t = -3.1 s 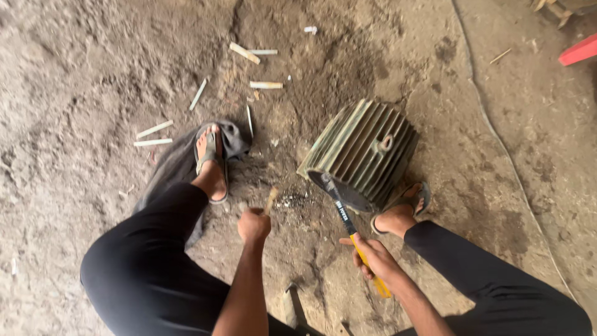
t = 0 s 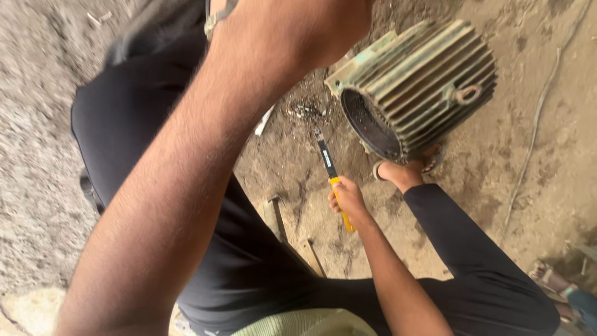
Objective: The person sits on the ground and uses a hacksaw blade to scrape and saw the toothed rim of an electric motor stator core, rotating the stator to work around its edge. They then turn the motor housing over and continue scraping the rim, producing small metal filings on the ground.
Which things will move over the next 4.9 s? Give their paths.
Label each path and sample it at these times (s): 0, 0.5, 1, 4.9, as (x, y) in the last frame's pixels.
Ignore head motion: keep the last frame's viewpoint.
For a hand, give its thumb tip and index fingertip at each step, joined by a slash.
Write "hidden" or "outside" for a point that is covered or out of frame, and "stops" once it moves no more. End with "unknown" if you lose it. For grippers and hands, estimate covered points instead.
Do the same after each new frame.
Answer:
yellow and black hacksaw blade: (335, 181) (343, 171) (310, 82) (371, 173)
right hand: (335, 179)/(330, 176) (338, 179)/(344, 161) (304, 91)/(314, 65) (367, 171)/(366, 167)

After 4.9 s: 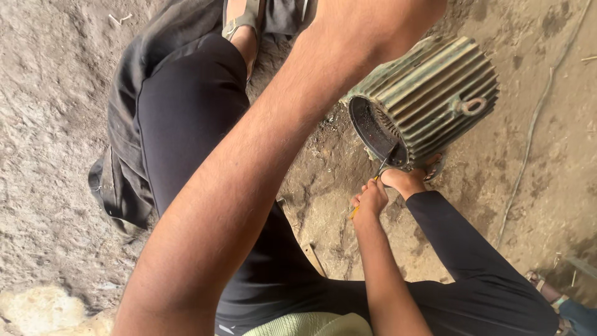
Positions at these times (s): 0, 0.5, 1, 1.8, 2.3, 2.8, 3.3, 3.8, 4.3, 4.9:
yellow and black hacksaw blade: (375, 180) (352, 155) (378, 138) (373, 151) (374, 161) (390, 168) (387, 170) (362, 182) (378, 186) (553, 155)
right hand: (370, 177)/(370, 174) (346, 145)/(348, 137) (373, 134)/(375, 121) (365, 170)/(366, 171) (366, 154)/(363, 156) (387, 169)/(383, 162) (382, 166)/(381, 158) (362, 191)/(363, 179) (371, 187)/(376, 175) (534, 136)/(527, 140)

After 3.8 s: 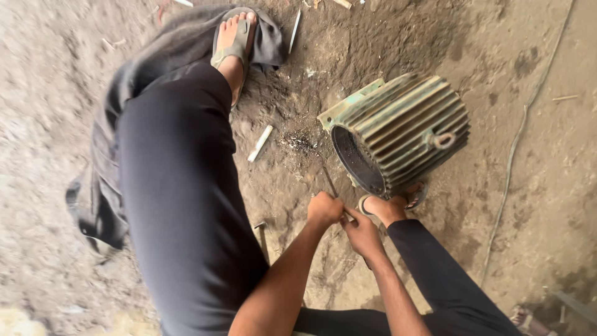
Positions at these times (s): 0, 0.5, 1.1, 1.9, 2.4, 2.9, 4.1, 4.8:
green finned motor stator housing: (396, 133) (396, 133) (396, 133) (396, 133) (396, 133) (380, 140) (390, 145) (380, 147)
yellow and black hacksaw blade: (343, 210) (359, 214) (520, 192) (470, 202) (445, 208) (382, 197) (465, 131) (452, 138)
left hand: (340, 200)/(337, 207) (318, 175)/(314, 179) (299, 129)/(303, 131) (357, 18)/(355, 13) (378, 133)/(368, 109) (384, 119)/(368, 84) (353, 171)/(331, 165) (344, 159)/(333, 160)
right hand: (343, 219)/(345, 207) (351, 215)/(357, 203) (502, 173)/(497, 176) (315, 221)/(318, 203) (448, 188)/(442, 192) (398, 185)/(384, 181) (459, 121)/(458, 129) (447, 133)/(448, 140)

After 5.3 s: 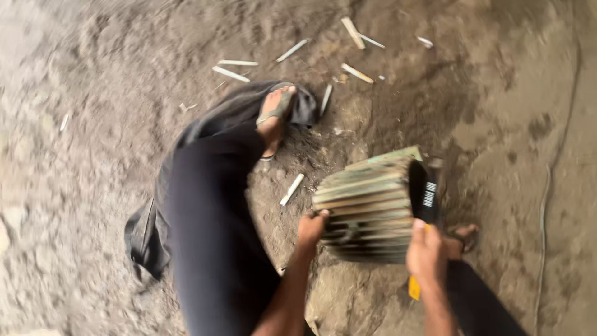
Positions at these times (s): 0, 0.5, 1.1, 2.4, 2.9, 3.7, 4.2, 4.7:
green finned motor stator housing: (371, 209) (331, 238) stops
yellow and black hacksaw blade: (424, 229) (450, 269) (418, 269) (386, 213) (390, 242) (389, 258) (392, 233) (392, 234)
left hand: (327, 207)/(328, 209) (281, 158)/(280, 161) (291, 154)/(296, 162) (319, 163)/(323, 164) (315, 165)/(322, 167) (320, 166)/(326, 168) (321, 164)/(327, 167) (326, 166)/(330, 168)
right hand: (416, 220)/(415, 232) (440, 269)/(426, 262) (418, 288)/(418, 263) (408, 254)/(399, 224) (398, 245)/(403, 232) (400, 270)/(401, 260) (406, 248)/(401, 230) (401, 251)/(398, 235)

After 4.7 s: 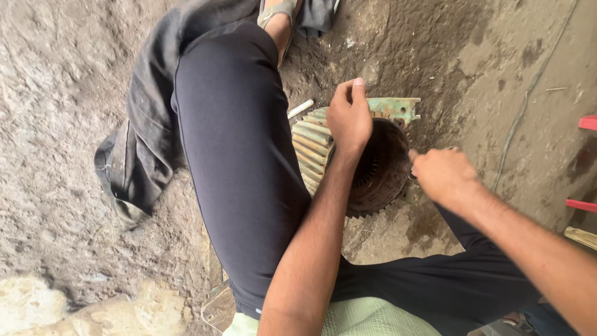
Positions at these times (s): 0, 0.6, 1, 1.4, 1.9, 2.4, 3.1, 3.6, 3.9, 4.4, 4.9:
yellow and black hacksaw blade: (410, 157) (403, 196) hidden hidden hidden hidden hidden (408, 170) (405, 186) (396, 160) (398, 195)
left hand: (358, 81)/(357, 83) (352, 78)/(353, 83) (362, 84)/(363, 88) (352, 95)/(356, 90) (339, 85)/(343, 81) (345, 85)/(348, 82) (347, 83)/(350, 82) (349, 82)/(350, 81) (349, 85)/(352, 83) (324, 85)/(331, 85) (323, 85)/(325, 85)
right hand: (420, 173)/(415, 158) (421, 207)/(416, 206) (440, 185)/(417, 156) (421, 171)/(405, 141) (415, 203)/(398, 171) (423, 212)/(406, 181) (431, 181)/(414, 157) (425, 189)/(424, 184) (422, 197)/(399, 179) (415, 196)/(402, 160) (394, 189)/(392, 166)

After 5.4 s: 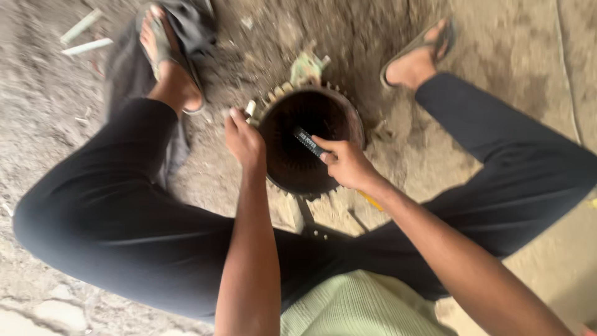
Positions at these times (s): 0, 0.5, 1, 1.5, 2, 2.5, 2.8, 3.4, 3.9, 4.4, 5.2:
yellow and black hacksaw blade: (331, 161) (333, 164) (340, 166) (349, 162) (355, 160) (353, 159) (376, 185) (356, 206) (363, 177) (358, 186) (387, 136)
left hand: (234, 105)/(243, 107) (233, 105)/(239, 106) (232, 101)/(242, 102) (234, 101)/(244, 104) (237, 100)/(248, 104) (237, 100)/(248, 105) (237, 98)/(247, 103) (242, 97)/(250, 104) (246, 96)/(254, 102) (245, 96)/(253, 101) (344, 125)/(349, 104)
right hand: (322, 158)/(313, 137) (325, 157)/(323, 135) (334, 154)/(336, 134) (344, 158)/(345, 138) (352, 153)/(351, 133) (349, 150)/(352, 129) (371, 174)/(371, 156) (350, 169)/(352, 153) (360, 159)/(362, 142) (359, 172)/(364, 158) (400, 138)/(372, 116)

